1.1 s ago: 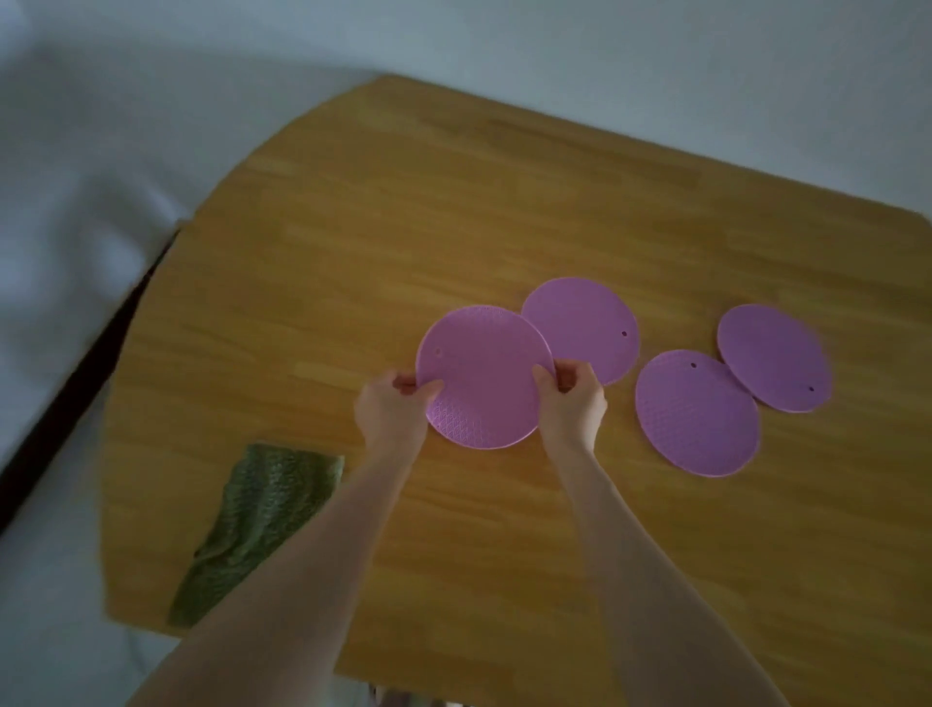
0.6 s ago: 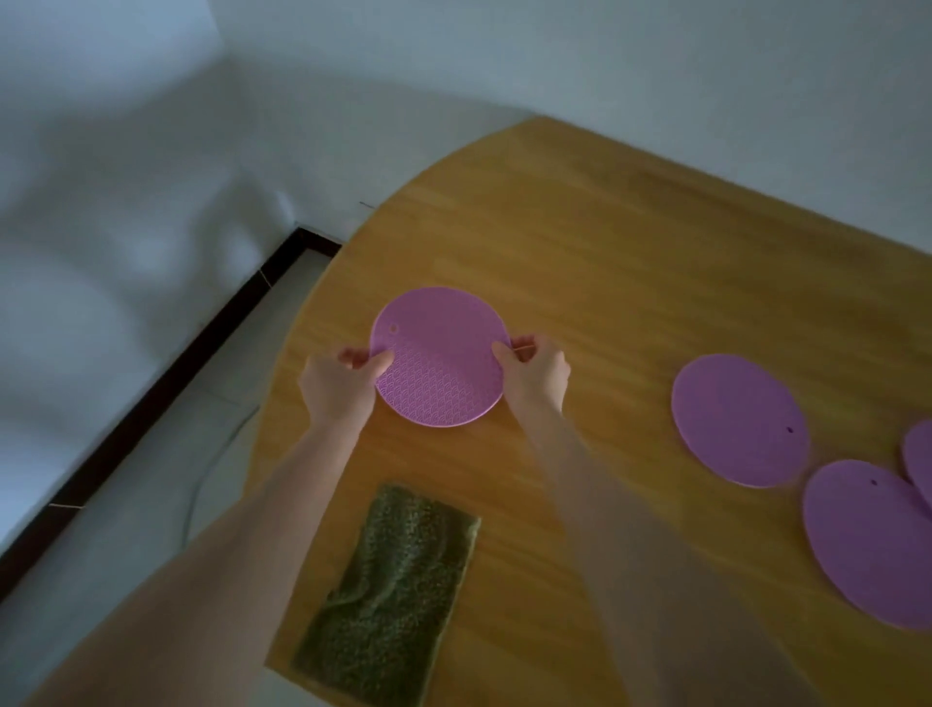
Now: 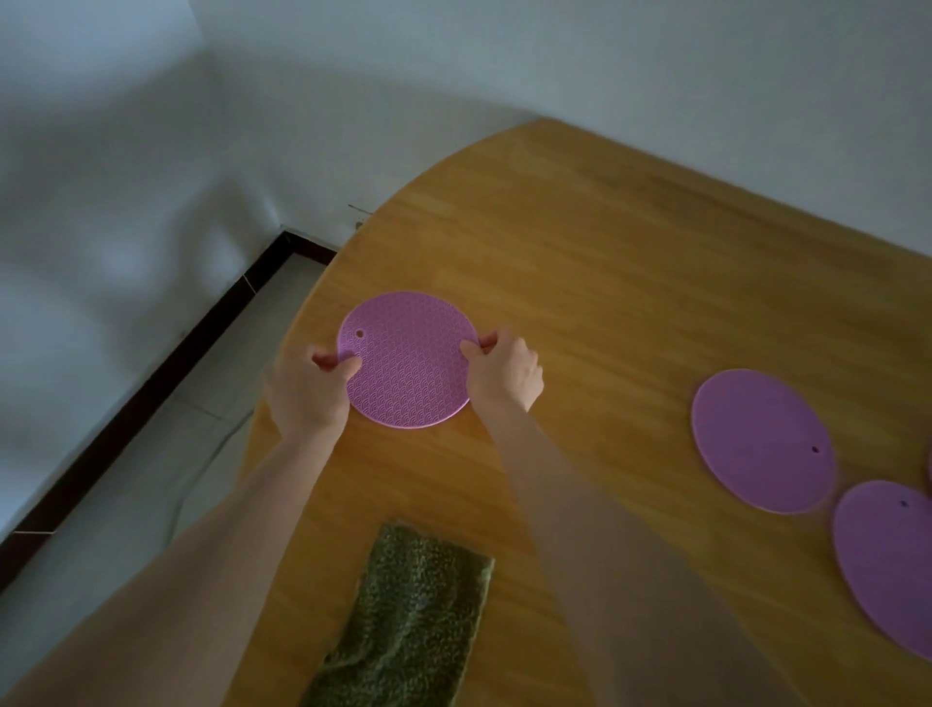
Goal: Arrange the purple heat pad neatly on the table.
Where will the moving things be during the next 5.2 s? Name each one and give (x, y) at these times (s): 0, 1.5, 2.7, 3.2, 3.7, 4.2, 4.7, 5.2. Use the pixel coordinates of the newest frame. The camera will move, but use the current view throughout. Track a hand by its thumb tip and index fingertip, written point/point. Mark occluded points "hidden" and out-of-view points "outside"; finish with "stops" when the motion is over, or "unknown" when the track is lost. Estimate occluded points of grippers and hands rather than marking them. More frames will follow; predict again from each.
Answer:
round purple heat pad: (408, 359) (379, 330) stops
round purple heat pad: (763, 440) (752, 469) outside outside outside outside stops
round purple heat pad: (900, 568) (900, 568) (900, 568) (900, 568) (900, 568) (900, 568) (905, 570) (908, 594)
left hand: (361, 346)/(344, 360) (745, 472)/(727, 478) outside outside outside (910, 689)/(836, 629) (904, 583)/(833, 549) (901, 601)/(883, 607)
right hand: (470, 336)/(482, 340) (836, 471)/(830, 479) outside outside outside outside outside outside

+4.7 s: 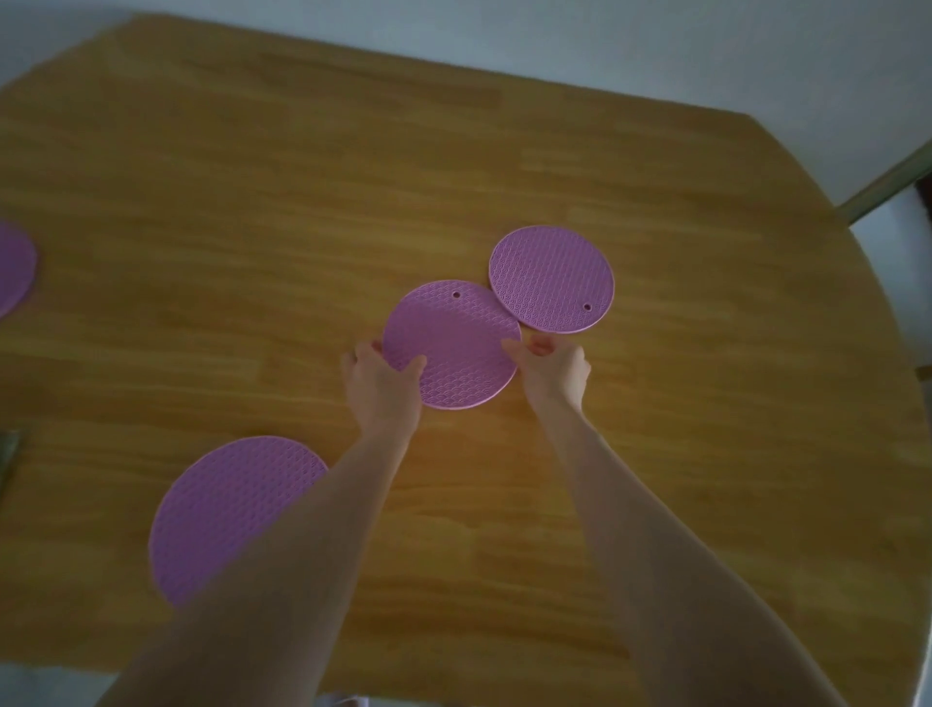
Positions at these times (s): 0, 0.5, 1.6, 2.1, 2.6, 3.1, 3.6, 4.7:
round purple heat pad: (453, 344) (459, 363) (603, 548) (602, 554) (597, 520) stops
round purple heat pad: (552, 278) (552, 278) (552, 278) (552, 278) (552, 278) (550, 278) (595, 293) (789, 347)
left hand: (422, 350)/(379, 343) (413, 364)/(399, 374) (543, 539)/(526, 553) (546, 517)/(508, 504) (516, 332)/(473, 324) (523, 284)/(483, 278) (555, 297)/(533, 299) (758, 347)/(728, 348)
right hand: (509, 336)/(528, 339) (513, 355)/(524, 362) (657, 547)/(668, 560) (651, 510)/(677, 513) (600, 326)/(618, 332) (589, 279)/(609, 285) (640, 305)/(652, 317) (839, 357)/(847, 368)

